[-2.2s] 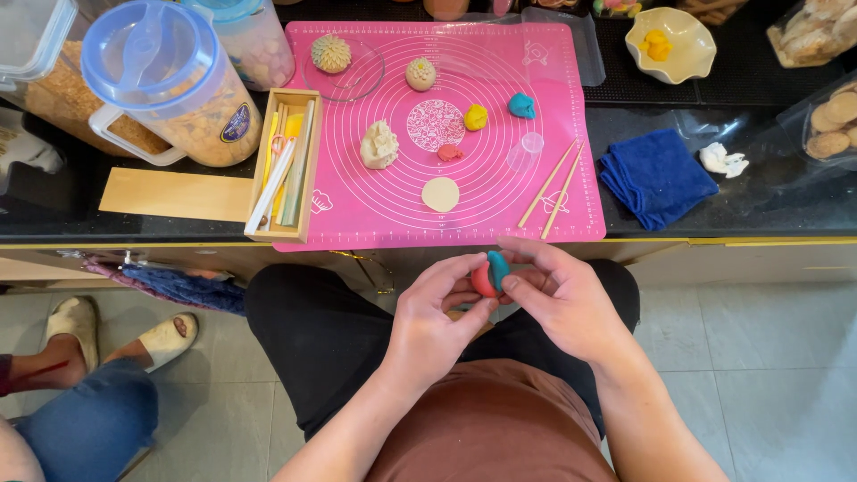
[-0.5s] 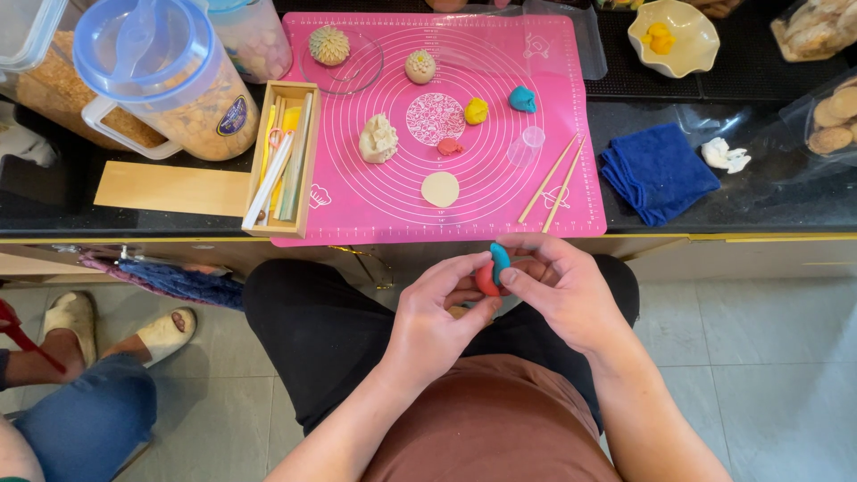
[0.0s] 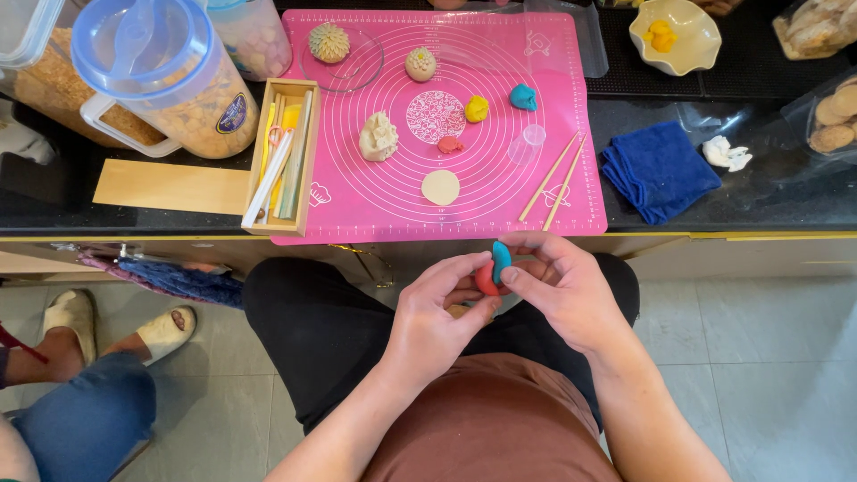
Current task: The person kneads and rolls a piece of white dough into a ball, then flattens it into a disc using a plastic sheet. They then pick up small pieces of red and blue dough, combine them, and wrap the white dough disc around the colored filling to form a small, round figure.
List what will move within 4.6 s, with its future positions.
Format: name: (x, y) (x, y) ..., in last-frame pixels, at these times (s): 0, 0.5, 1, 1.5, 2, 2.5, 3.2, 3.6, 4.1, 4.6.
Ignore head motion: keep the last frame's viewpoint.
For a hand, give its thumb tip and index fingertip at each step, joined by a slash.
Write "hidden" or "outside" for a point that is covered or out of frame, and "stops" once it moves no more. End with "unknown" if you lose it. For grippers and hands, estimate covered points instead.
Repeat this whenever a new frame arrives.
left hand: (501, 302)/(490, 255) (500, 304)/(492, 257) (501, 304)/(491, 256) (501, 305)/(491, 258) (501, 302)/(490, 255) (498, 300)/(483, 250) (494, 295)/(479, 253) (491, 290)/(471, 252) (491, 290)/(469, 249) (494, 314)/(479, 257)
right hand: (505, 274)/(505, 240) (505, 277)/(504, 244) (504, 277)/(502, 245) (502, 278)/(500, 245) (503, 277)/(500, 246) (501, 276)/(492, 247) (496, 280)/(491, 253) (494, 282)/(485, 251) (489, 283)/(482, 248) (503, 288)/(492, 255)

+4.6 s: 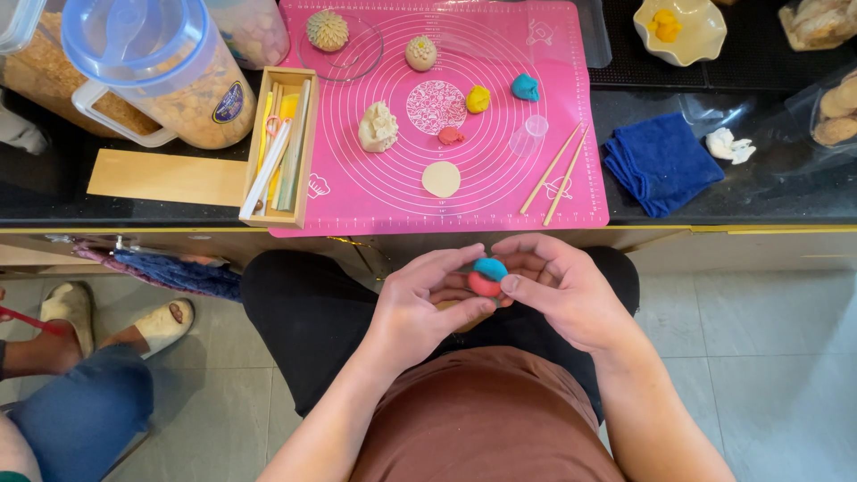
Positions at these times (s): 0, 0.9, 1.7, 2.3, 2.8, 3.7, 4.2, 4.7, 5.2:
red and blue dough piece: (487, 277) (488, 280) (486, 277) (492, 282) (499, 305) (488, 271) (491, 272) (489, 264) (486, 259)
left hand: (495, 308)/(480, 251) (488, 298)/(484, 258) (493, 299)/(477, 257) (491, 304)/(484, 266) (499, 331)/(494, 285) (490, 291)/(484, 266) (478, 278)/(477, 261) (481, 278)/(479, 260) (473, 265)/(465, 248)
right hand: (504, 282)/(493, 248) (501, 290)/(492, 261) (502, 295)/(494, 257) (505, 294)/(500, 261) (524, 304)/(509, 281) (503, 270)/(491, 247) (504, 271)/(497, 250) (504, 259)/(491, 246) (501, 261)/(493, 242)

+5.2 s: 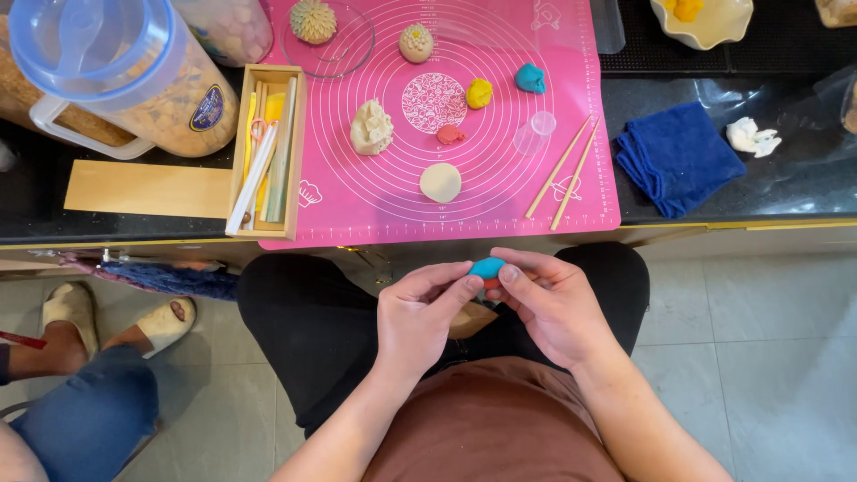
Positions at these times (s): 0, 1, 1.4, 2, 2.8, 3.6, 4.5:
red and blue dough piece: (489, 272) (520, 250) (527, 260) (518, 281) (529, 309) (529, 275) (546, 301)
white dough disc: (441, 182) (441, 182) (439, 183) (441, 183) (512, 289) (522, 272) (529, 299)
left hand: (476, 280)/(466, 261) (446, 199)/(432, 173) (447, 188)/(433, 162) (450, 185)/(437, 169) (485, 282)/(507, 272) (517, 301)/(517, 254) (527, 323)/(541, 291)
right hand: (505, 274)/(497, 252) (526, 252)/(526, 228) (536, 259)/(531, 237) (524, 282)/(521, 254) (527, 321)/(534, 293) (527, 293)/(540, 260) (527, 321)/(540, 276)

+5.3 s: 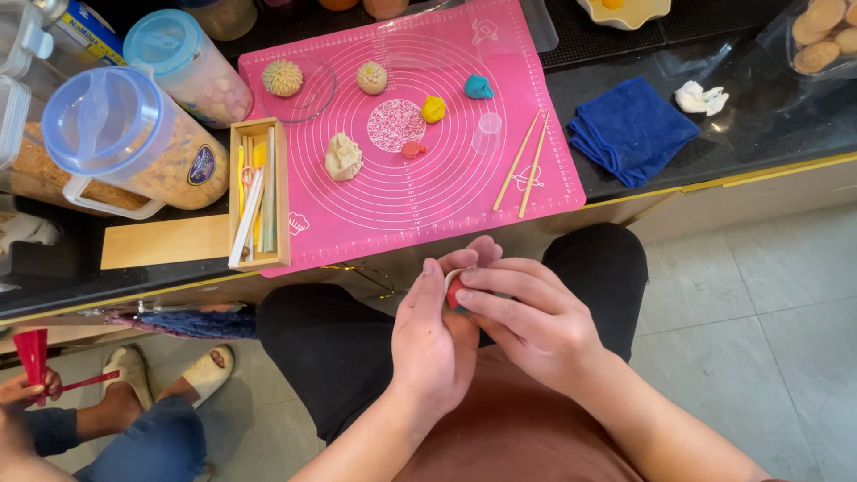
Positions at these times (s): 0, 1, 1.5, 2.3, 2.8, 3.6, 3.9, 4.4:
red and blue dough piece: (455, 293) (459, 290) (461, 289) (456, 288) (446, 312) (450, 310) (458, 306) (452, 298)
white dough disc: (450, 281) (476, 301) (451, 298) (445, 287) (433, 312) (445, 293) (449, 296) hidden
left hand: (429, 264)/(474, 256) (449, 323)/(464, 249) (425, 280)/(473, 264) (421, 278)/(470, 259) (394, 282)/(466, 268) (417, 277)/(474, 282) (416, 274)/(476, 244) (425, 276)/(472, 275)
right hand: (471, 311)/(463, 296) (492, 303)/(479, 269) (470, 305)/(462, 274) (461, 311)/(463, 280) (452, 331)/(460, 296) (459, 331)/(460, 310) (471, 331)/(463, 316) (459, 309)/(456, 289)

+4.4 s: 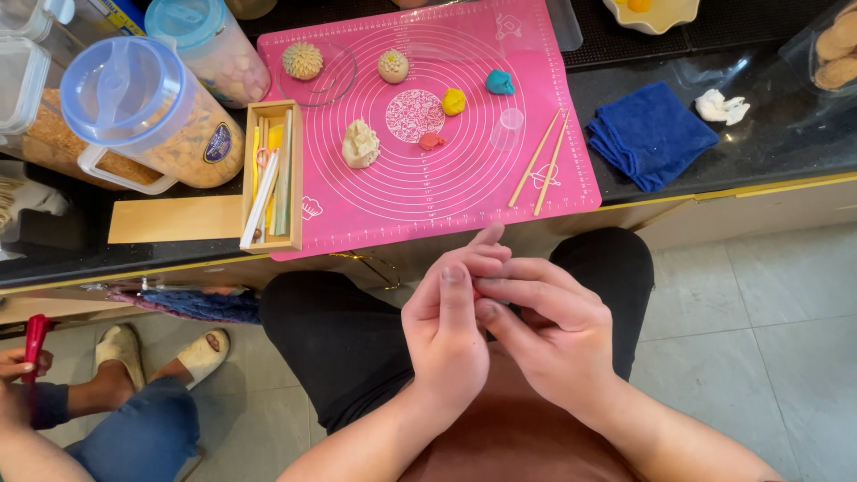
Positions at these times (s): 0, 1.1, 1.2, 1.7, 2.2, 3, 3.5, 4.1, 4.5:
red and blue dough piece: (477, 292) (478, 308) (477, 305) (473, 288) (466, 283) (454, 257) (444, 284) (476, 301) (481, 287)
white dough disc: hidden (474, 291) (473, 289) (467, 280) (462, 271) (443, 260) (453, 275) (465, 294) (479, 275)
left hand: (452, 268)/(499, 269) (450, 257)/(510, 265) (452, 260)/(510, 283) (444, 245)/(495, 264) (438, 242)/(492, 243) (413, 231)/(464, 203) (421, 250)/(469, 262) (436, 246)/(497, 244) (452, 247)/(512, 248)
right hand: (482, 303)/(480, 283) (482, 319)/(486, 297) (482, 321)/(482, 302) (489, 309)/(490, 288) (481, 306)/(477, 292) (463, 275)/(464, 262) (451, 297)/(451, 285) (484, 321)/(477, 303) (488, 303)/(485, 288)

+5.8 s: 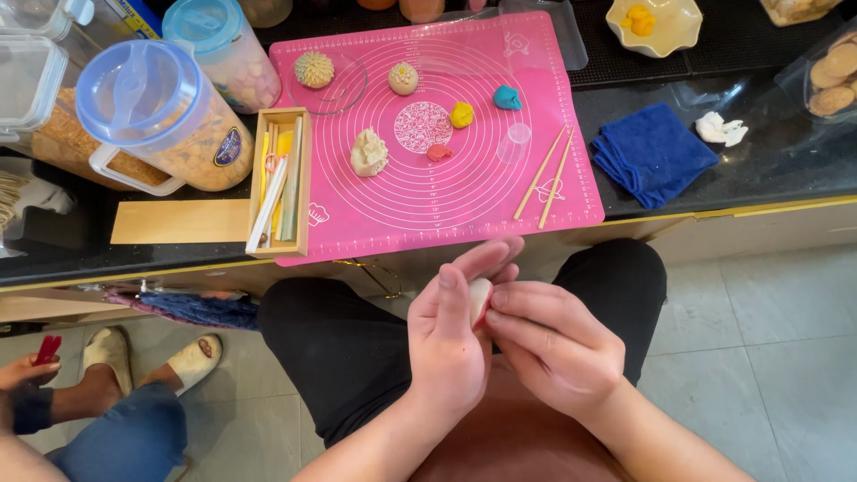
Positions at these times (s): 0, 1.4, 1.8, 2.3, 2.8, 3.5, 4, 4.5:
red and blue dough piece: (485, 308) (497, 288) (489, 290) (480, 291) (486, 290) (477, 288) (479, 284) (476, 303)
white dough disc: (478, 299) (489, 281) (482, 284) (475, 286) (478, 286) (470, 277) (463, 292) (475, 290)
left hand: (450, 279)/(507, 260) (470, 274)/(513, 240) (481, 271)/(512, 261) (453, 252)/(501, 273) (450, 247)/(513, 233) (455, 252)/(496, 236) (477, 270)/(510, 239) (453, 259)/(500, 281)
right hand: (493, 330)/(496, 314) (499, 319)/(498, 307) (496, 310)/(496, 303) (484, 309)/(486, 304) (494, 296)/(496, 288) (489, 302)/(496, 294) (509, 288)/(503, 284) (488, 303)/(497, 286)

